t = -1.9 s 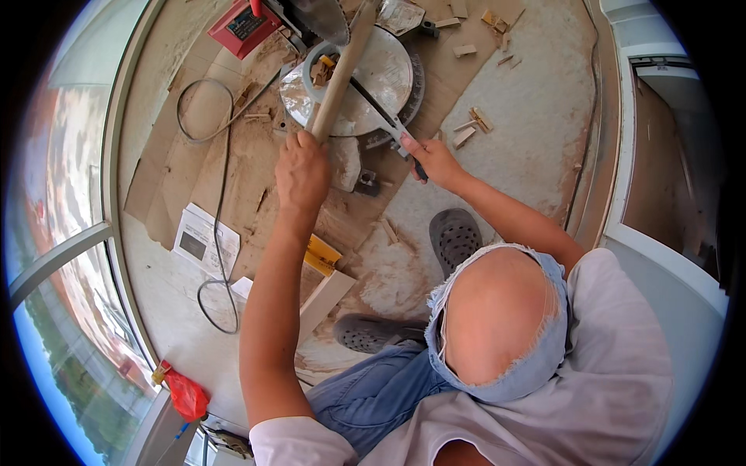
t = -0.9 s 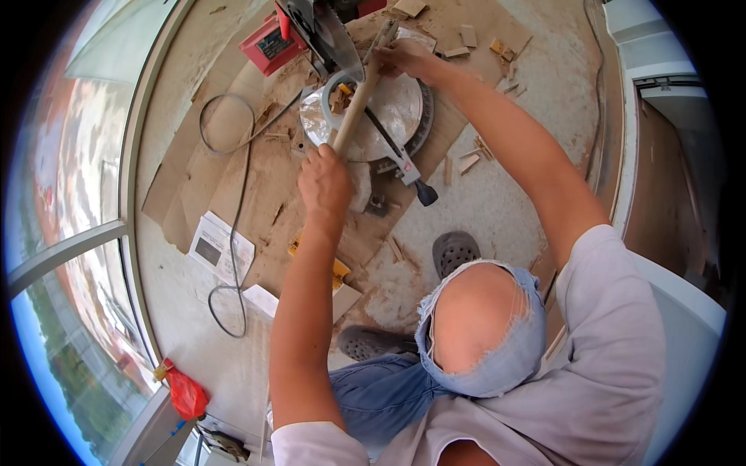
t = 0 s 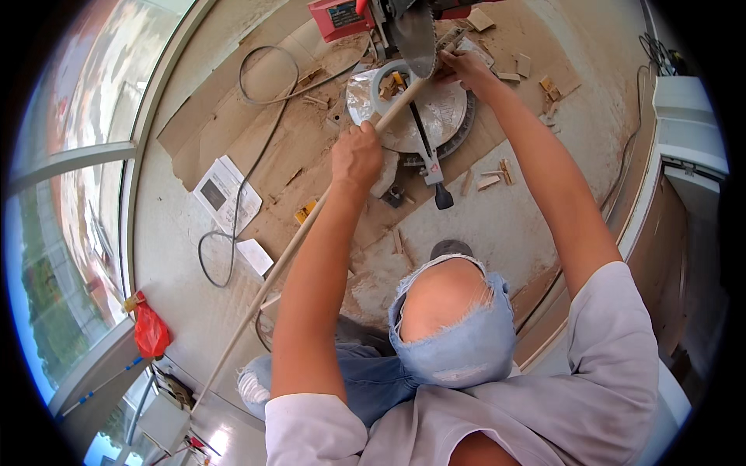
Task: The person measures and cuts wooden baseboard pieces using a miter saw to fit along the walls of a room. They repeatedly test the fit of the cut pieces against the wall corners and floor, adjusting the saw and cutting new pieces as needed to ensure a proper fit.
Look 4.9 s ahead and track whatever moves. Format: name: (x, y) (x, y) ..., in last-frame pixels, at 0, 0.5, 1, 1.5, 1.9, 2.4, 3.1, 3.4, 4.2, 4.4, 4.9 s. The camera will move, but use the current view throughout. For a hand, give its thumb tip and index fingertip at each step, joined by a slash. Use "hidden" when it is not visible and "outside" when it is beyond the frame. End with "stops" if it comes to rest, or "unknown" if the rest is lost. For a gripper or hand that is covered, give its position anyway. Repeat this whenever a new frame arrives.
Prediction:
long beige baseboard strip: (297, 239) (278, 263) (304, 234) (307, 227) (387, 115) (386, 116) (385, 117) (300, 244) (296, 239) (295, 240) (292, 249)
red miter saw: (402, 64) (402, 64) (402, 64) (411, 52) (415, 56) (420, 65) (428, 67) (430, 81) (420, 95) (422, 98) (407, 73)
right hand: (437, 51)/(435, 66) (439, 51)/(438, 67) outside outside outside outside outside outside (514, 90)/(520, 64) (511, 112)/(519, 86) outside

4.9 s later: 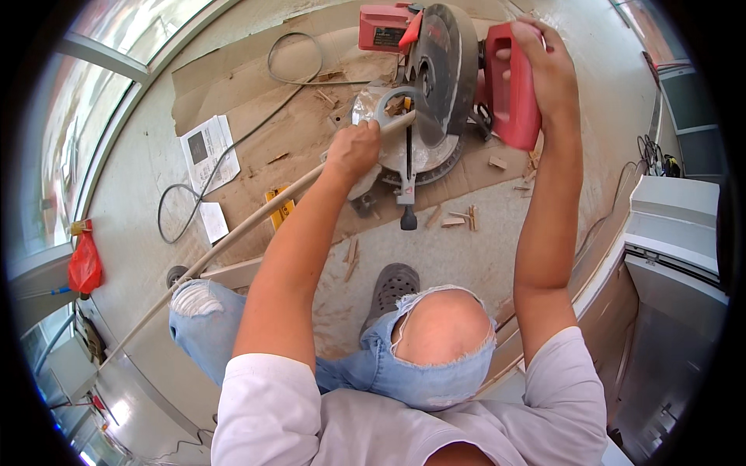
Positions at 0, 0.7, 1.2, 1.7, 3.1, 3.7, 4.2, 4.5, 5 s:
long beige baseboard strip: (262, 213) (252, 228) (184, 245) (149, 279) (204, 215) stops
red miter saw: (431, 93) (414, 78) (425, 102) stops
medium-length beige baseboard piece: (237, 275) (237, 275) (237, 275) (237, 275) (259, 263) (303, 205) (355, 150) (362, 143) (370, 143)
short beige baseboard offcut: hidden (443, 102) (470, 120) (434, 255) (334, 248) stops
left hand: (379, 141)/(369, 134) (318, 175)/(308, 167) (212, 209)/(207, 196) (225, 207)/(217, 181) (245, 277)/(247, 262) (285, 219)/(279, 211) (347, 161)/(344, 150) (360, 153)/(354, 144) (361, 150)/(359, 149)
right hand: (519, 27)/(516, 25) (501, 34)/(502, 31) (493, 128)/(499, 119) (456, 269)/(458, 267) (369, 254)/(374, 247) (426, 223)/(430, 220) (401, 213)/(402, 217) stops

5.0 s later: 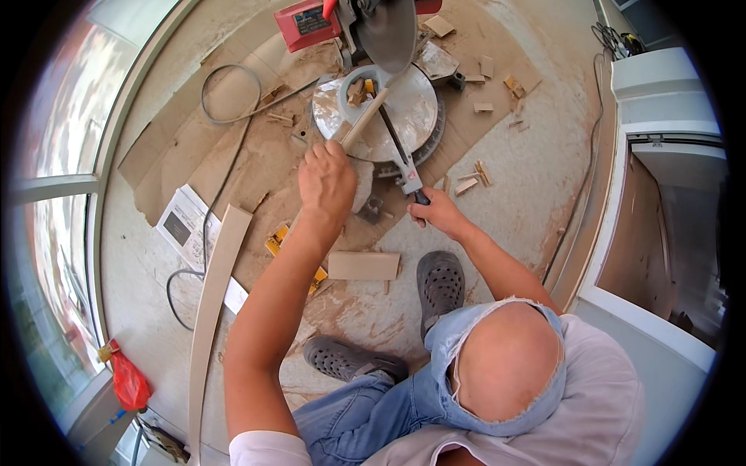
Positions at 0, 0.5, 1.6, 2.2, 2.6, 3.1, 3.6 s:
red miter saw: (373, 77) (373, 78) (349, 79) (338, 80) (342, 86) stops
medium-length beige baseboard piece: (343, 147) (343, 144) (344, 143) (302, 143) (307, 145) stops
left hand: (338, 159)/(335, 158) (341, 158)/(335, 156) (345, 160)/(334, 154) (305, 153)/(293, 146) (310, 153)/(298, 145) stops
right hand: (410, 206)/(414, 206) (411, 205)/(415, 204) (473, 136)/(474, 136) (449, 159)/(459, 127) (451, 159)/(460, 106) (454, 149)/(461, 100) (460, 134)/(460, 98)

